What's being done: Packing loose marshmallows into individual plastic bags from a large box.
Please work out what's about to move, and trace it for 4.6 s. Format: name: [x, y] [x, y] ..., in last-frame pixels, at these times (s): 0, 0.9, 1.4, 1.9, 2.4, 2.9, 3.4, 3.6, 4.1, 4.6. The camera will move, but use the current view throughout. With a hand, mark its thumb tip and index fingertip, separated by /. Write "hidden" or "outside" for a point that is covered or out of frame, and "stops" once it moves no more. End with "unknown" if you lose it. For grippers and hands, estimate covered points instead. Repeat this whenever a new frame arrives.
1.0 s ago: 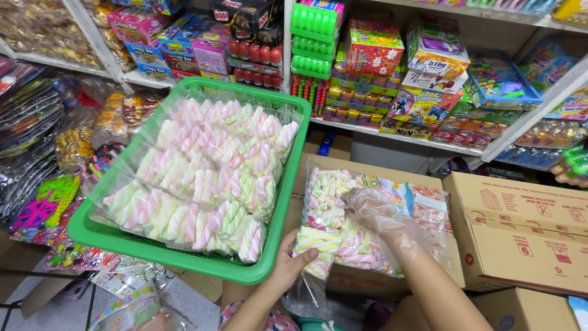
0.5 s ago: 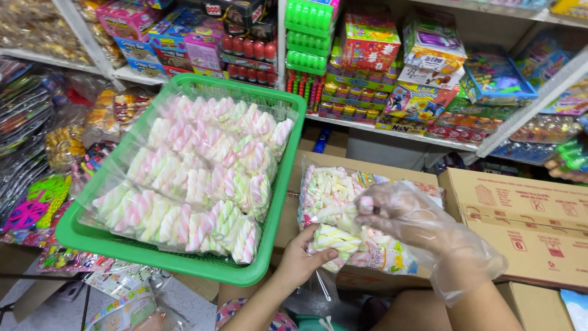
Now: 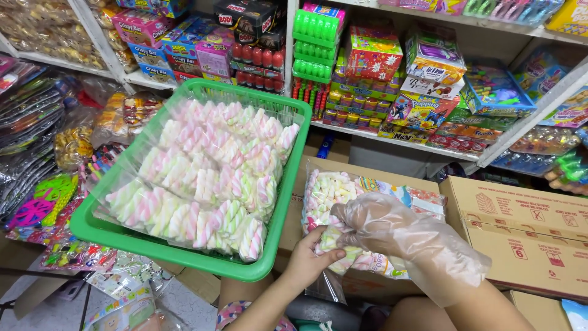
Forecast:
small clear bag of marshmallows: [336, 250] [340, 246] [350, 256] [352, 246] [353, 252] [349, 266] [355, 265] [373, 260] [413, 244] [364, 291]
handful of pastel twisted marshmallows: [354, 216] [344, 225] hidden hidden hidden hidden hidden hidden hidden hidden
left hand: [343, 253]/[339, 234] [346, 249]/[341, 230] [346, 231]/[339, 215] [349, 215]/[353, 217] [360, 218]/[363, 218] [367, 239]/[361, 234] [357, 232]/[363, 221] [341, 264]/[351, 230] [342, 264]/[352, 255] [337, 300]/[363, 271]
right hand: [343, 242]/[349, 226] [356, 229]/[357, 226] [347, 222]/[346, 218] [402, 216]/[382, 200] [347, 283]/[346, 259] [346, 285]/[341, 264] [372, 246]/[368, 246] [400, 232]/[400, 235] [456, 242]/[450, 245] [397, 262]/[395, 270]

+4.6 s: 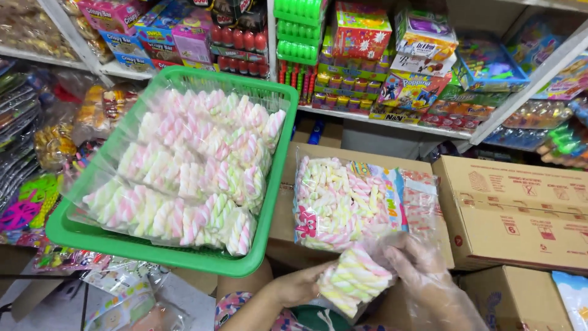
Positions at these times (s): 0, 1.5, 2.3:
small clear bag of marshmallows: [355, 279] [327, 274] [319, 267]
left hand: [328, 289]/[354, 258] [328, 299]/[328, 274] [323, 289]/[321, 265]
right hand: [386, 248]/[384, 256] [387, 231]/[391, 219] [381, 225]/[388, 217]

